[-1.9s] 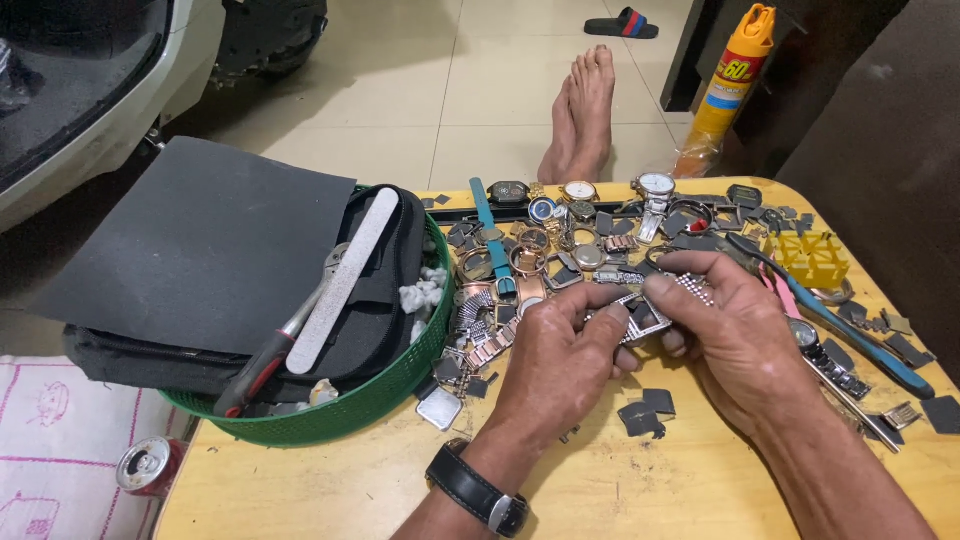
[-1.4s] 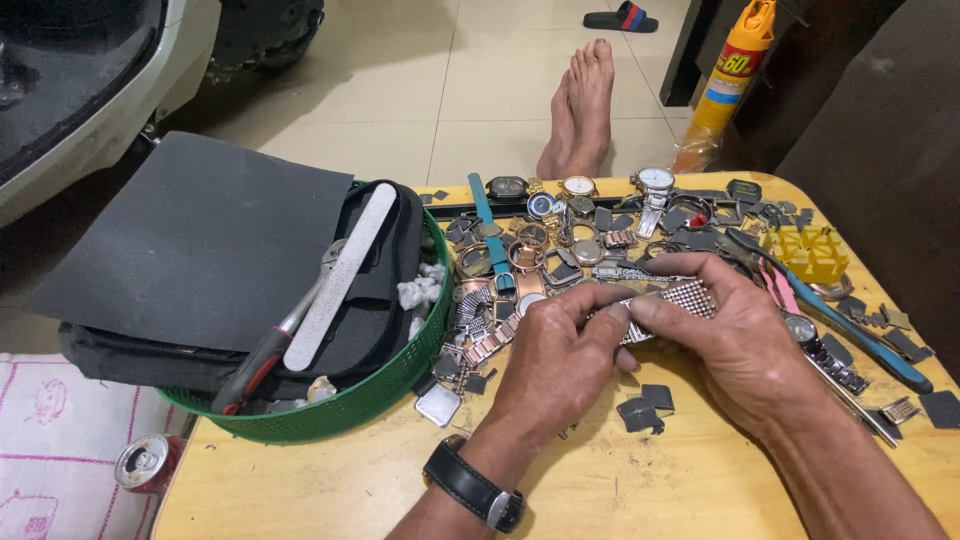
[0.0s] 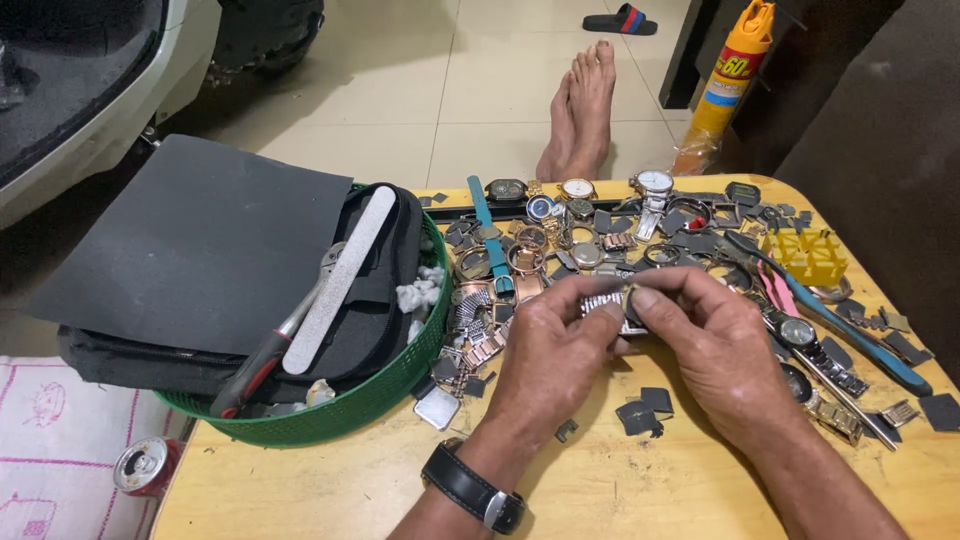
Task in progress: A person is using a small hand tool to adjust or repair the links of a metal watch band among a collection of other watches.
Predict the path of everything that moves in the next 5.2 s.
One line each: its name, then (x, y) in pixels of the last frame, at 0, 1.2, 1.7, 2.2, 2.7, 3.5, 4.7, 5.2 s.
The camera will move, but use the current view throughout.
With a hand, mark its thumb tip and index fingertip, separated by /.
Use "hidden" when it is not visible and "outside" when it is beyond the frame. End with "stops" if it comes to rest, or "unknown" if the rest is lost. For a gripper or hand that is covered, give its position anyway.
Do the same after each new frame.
silver square watch with link band: (621, 309) (629, 317) (635, 317) (634, 312) (635, 307) (627, 307) (660, 307) (630, 307)
small folded sandpaper piece: (636, 300) (631, 301) (636, 296) (641, 296) (647, 295) (636, 289) hidden (647, 337)
left hand: (615, 316)/(622, 289) (612, 321)/(598, 266) (620, 320)/(622, 274) (621, 343)/(621, 270) (609, 325)/(621, 280) (611, 312)/(606, 259) (622, 287)/(599, 254) (623, 309)/(604, 296)
right hand: (646, 304)/(635, 290) (653, 294)/(645, 292) (657, 291)/(657, 274) (648, 302)/(647, 272) (640, 312)/(647, 272) (646, 292)/(641, 285) (689, 286)/(668, 278) (654, 320)/(647, 286)

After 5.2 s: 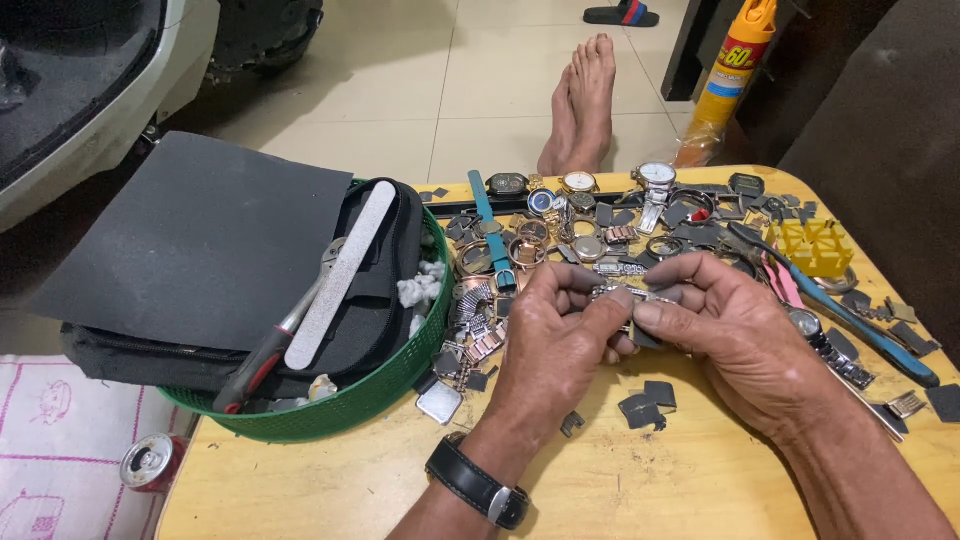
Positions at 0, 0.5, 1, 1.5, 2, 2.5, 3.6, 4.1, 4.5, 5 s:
small folded sandpaper piece: (646, 330) (655, 311) (661, 295) (659, 302) (636, 303) (637, 307) (643, 286) (633, 305) (641, 284) (652, 291)
left hand: (622, 302)/(603, 289) (629, 313)/(626, 288) (648, 325)/(632, 302) (622, 303)/(631, 299) (617, 305)/(617, 289) (608, 307)/(619, 293) (614, 308)/(617, 285) (610, 306)/(613, 284) (612, 304)/(617, 283) (613, 312)/(630, 279)
right hand: (654, 313)/(647, 279) (667, 296)/(656, 256) (680, 282)/(678, 247) (673, 290)/(665, 250) (651, 302)/(650, 267) (653, 302)/(646, 265) (659, 293)/(653, 267) (651, 309)/(648, 263) (657, 295)/(660, 271) (666, 287)/(656, 262)

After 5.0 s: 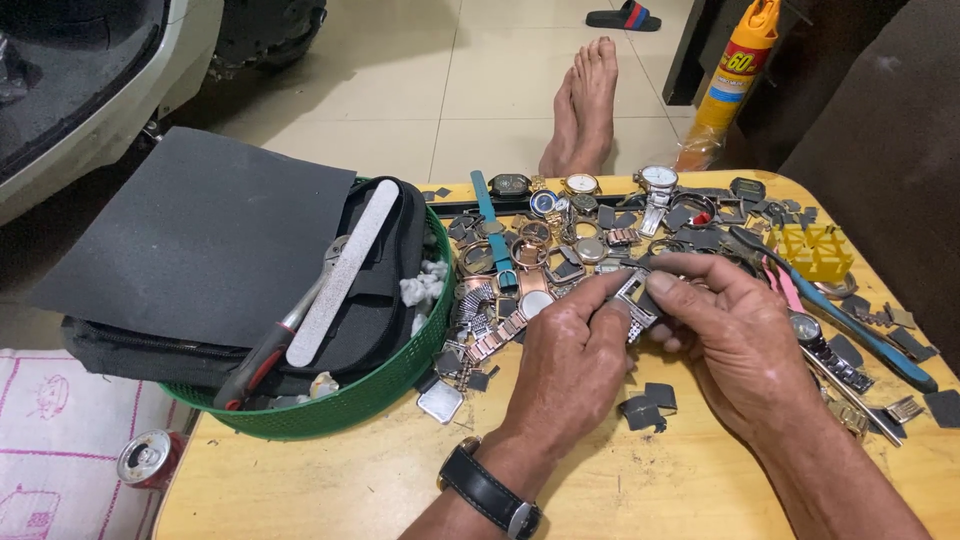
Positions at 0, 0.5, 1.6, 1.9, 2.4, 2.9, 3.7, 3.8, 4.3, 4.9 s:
silver square watch with link band: (638, 300) (641, 307) (625, 290) (628, 288) (662, 293) (647, 327) (610, 298) (612, 289) (633, 287) (619, 279)
small folded sandpaper piece: (655, 291) (642, 281) hidden hidden (668, 281) (660, 315) (635, 291) (631, 288) (672, 283) (638, 288)
left hand: (617, 311)/(634, 279) (624, 313)/(643, 281) (610, 310)/(605, 263) (614, 310)/(593, 253) (633, 299)/(611, 260) (635, 312)/(634, 312) (616, 296)/(616, 274) (617, 295)/(623, 268) (625, 305)/(622, 292) (611, 293)/(611, 285)
right hand: (669, 287)/(660, 262) (657, 282)/(651, 274) (652, 298)/(647, 264) (650, 302)/(654, 263) (687, 277)/(669, 251) (673, 328)/(642, 280) (644, 305)/(632, 266) (643, 306)/(626, 268) (662, 289)/(660, 253) (660, 290)/(645, 285)

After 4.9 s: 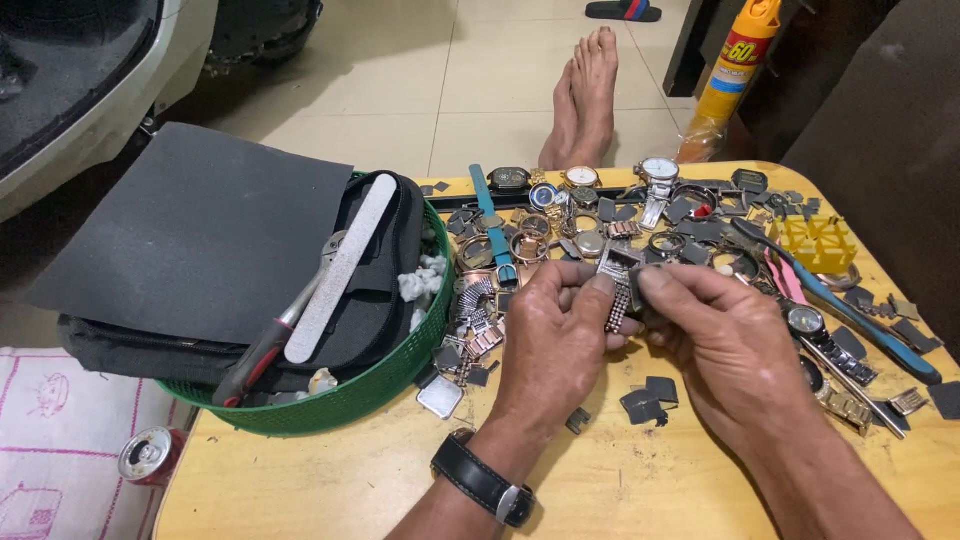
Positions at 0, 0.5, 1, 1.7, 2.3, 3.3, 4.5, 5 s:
small folded sandpaper piece: (638, 283) (636, 271) (643, 269) (634, 259) hidden hidden hidden hidden
small metal-handled hammer: (846, 382) (846, 382) (846, 382) (846, 382) (846, 382) (846, 382) (767, 303) (798, 338)
left hand: (610, 288)/(610, 281) (616, 295)/(616, 291) (617, 299)/(617, 294) (607, 287)/(611, 278) (603, 280)/(613, 263) (462, 182)/(453, 157) (551, 313)/(542, 278) (565, 297)/(552, 277)
right hand: (660, 285)/(645, 281) (648, 278)/(652, 251) (656, 265)/(658, 253) (650, 266)/(658, 243) (690, 279)/(697, 260) (682, 292)/(678, 274) (777, 319)/(788, 305) (819, 290)/(838, 270)

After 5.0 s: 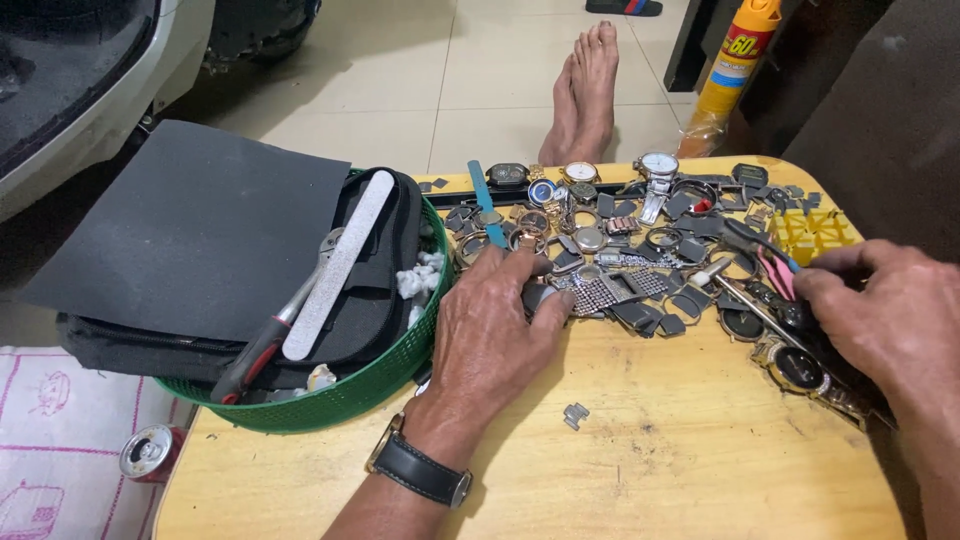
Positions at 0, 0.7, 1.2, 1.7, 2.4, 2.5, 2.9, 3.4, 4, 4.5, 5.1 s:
pink tweezers: (775, 273) (770, 270) (755, 263) (789, 258) (747, 263) (688, 257) (559, 232) (453, 262) (465, 234) (563, 280) (602, 285)
white cotton wad: (418, 279) (418, 279) (418, 279) (418, 279) (418, 279) (418, 279) (418, 279) (413, 285) (438, 236) (532, 274) (536, 282)
round gold watch with metal band: (798, 369) (798, 369) (798, 369) (798, 369) (714, 313) (645, 318) (554, 306) (484, 307) (490, 292) (514, 310) (528, 313)
blue-handled cutters: (780, 260) (789, 267) (774, 257) (797, 270) (816, 289) (822, 296) stops
left hand: (559, 296)/(546, 276) (553, 297)/(545, 276) (554, 290)/(552, 277) (550, 288)/(549, 278) (651, 301)/(637, 280) (657, 310)/(643, 273) (551, 281)/(548, 266) (511, 314)/(512, 268) (523, 304)/(505, 263) (518, 280)/(518, 258) (521, 274)/(527, 264)
right hand: (814, 286)/(833, 266) (791, 302)/(818, 294) (764, 284)/(796, 276) (814, 250)/(779, 261) (691, 354)/(700, 329) (635, 330)/(647, 313) (570, 248)/(553, 252) (460, 277)/(467, 276) (483, 246)/(486, 248) (574, 298)/(577, 302) (620, 309)/(619, 292)

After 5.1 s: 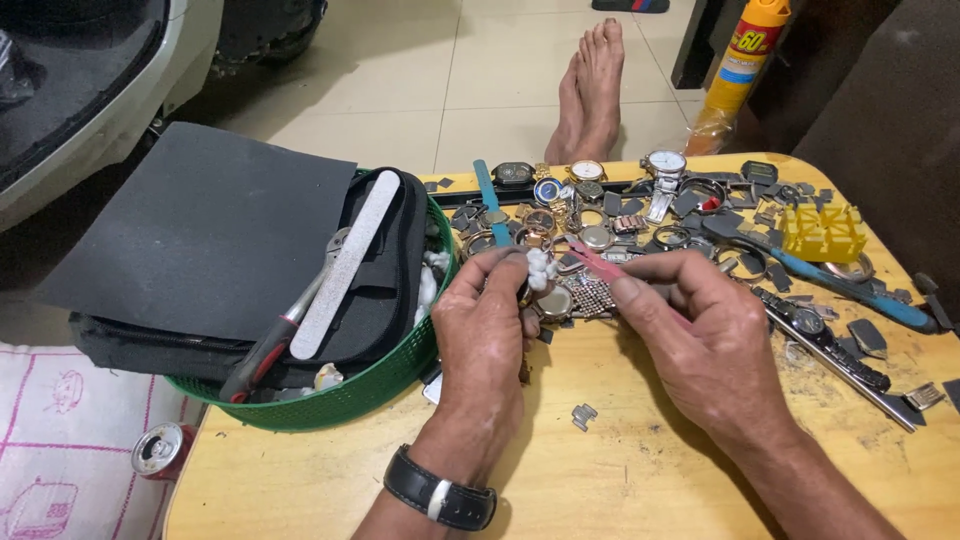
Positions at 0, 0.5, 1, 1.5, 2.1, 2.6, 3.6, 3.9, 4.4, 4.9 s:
pink tweezers: (603, 267) (595, 291) (593, 291) (591, 283) (587, 293) (591, 290) (581, 295) (591, 290) stops
round gold watch with metal band: (528, 293) (533, 292) (542, 286) (549, 279) (550, 283) (544, 288) (551, 292) (551, 280) (556, 274) (556, 272)
left hand: (523, 262)/(529, 253) (528, 266)/(540, 260) (550, 304)/(519, 238) (563, 312)/(527, 243) (540, 278)/(539, 237) (529, 272)/(542, 251) (545, 280)/(558, 261) (536, 274)/(535, 243) (545, 308)/(527, 239) (549, 305)/(535, 239)
right hand: (623, 296)/(622, 280) (608, 324)/(593, 286) (614, 316)/(601, 309) (612, 309)/(603, 291) (609, 322)/(600, 297) (612, 319)/(600, 294) (606, 327)/(594, 298) (619, 324)/(609, 296) stops

